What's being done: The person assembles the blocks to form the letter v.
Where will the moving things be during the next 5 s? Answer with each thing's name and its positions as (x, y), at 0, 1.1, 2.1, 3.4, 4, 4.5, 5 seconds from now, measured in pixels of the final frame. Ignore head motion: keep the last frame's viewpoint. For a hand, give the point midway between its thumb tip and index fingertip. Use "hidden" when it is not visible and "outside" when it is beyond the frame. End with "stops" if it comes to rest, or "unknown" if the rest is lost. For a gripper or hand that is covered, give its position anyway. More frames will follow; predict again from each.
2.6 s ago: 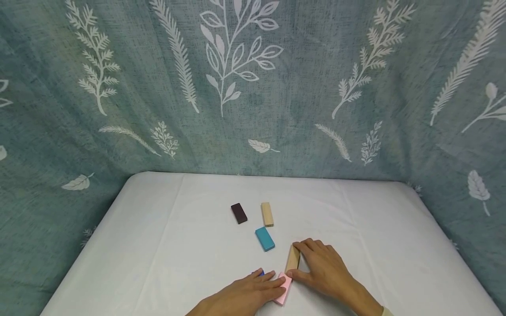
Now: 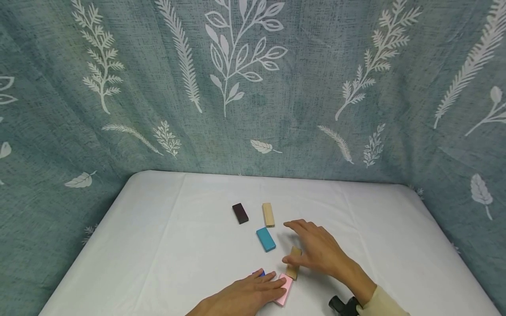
teal block: (266, 239) (266, 239) (266, 239) (264, 239) (266, 237) (271, 233) (280, 230)
right hand: (288, 238) (275, 234) (268, 233) (268, 235) (269, 234) (274, 230) (282, 228)

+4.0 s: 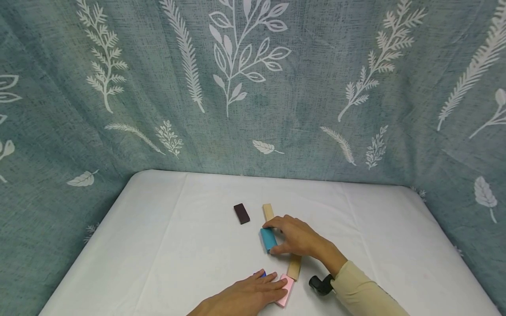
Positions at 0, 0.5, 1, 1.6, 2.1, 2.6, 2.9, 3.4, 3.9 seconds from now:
teal block: (269, 240) (274, 235) (283, 232) (291, 231) (297, 234) (301, 235) (302, 237) stops
right hand: (272, 236) (276, 232) (285, 231) (293, 230) (299, 231) (303, 234) stops

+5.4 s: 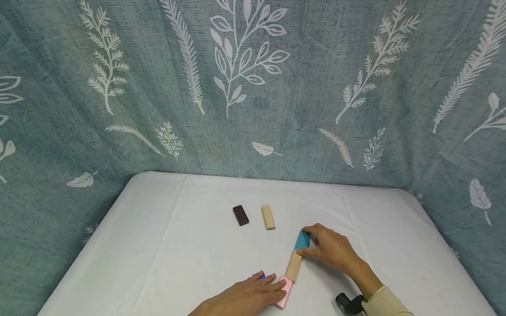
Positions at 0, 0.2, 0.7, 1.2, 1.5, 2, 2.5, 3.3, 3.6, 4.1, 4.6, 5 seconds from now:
right hand: (304, 238) (304, 238) (305, 239) (304, 238) (304, 238) (304, 237) (305, 237) (298, 245) (292, 252) (289, 258) unknown

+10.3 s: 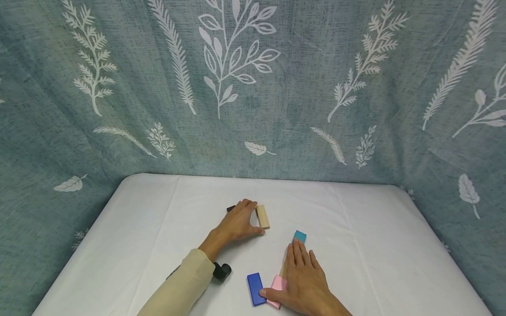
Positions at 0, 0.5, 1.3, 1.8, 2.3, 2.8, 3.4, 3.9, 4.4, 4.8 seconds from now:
light wooden block: (263, 217) (263, 217) (262, 218) (260, 218) (259, 219) (260, 221) (259, 224) (258, 229) (256, 232) (255, 235)
left hand: (266, 214) (267, 214) (268, 215) (266, 216) (265, 218) (265, 220) (265, 222) (263, 226) (262, 230) (260, 232)

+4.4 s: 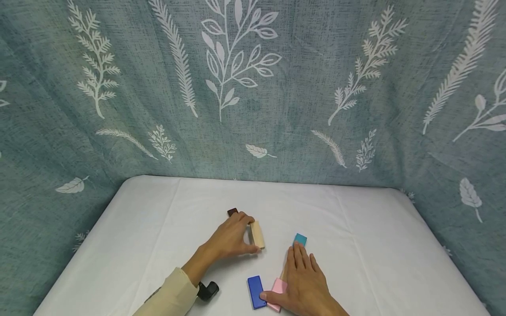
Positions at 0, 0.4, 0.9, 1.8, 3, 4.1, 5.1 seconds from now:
light wooden block: (257, 234) (256, 237) (255, 242) (253, 250) (252, 258) stops
left hand: (262, 233) (261, 235) (260, 239) (259, 248) (259, 255) stops

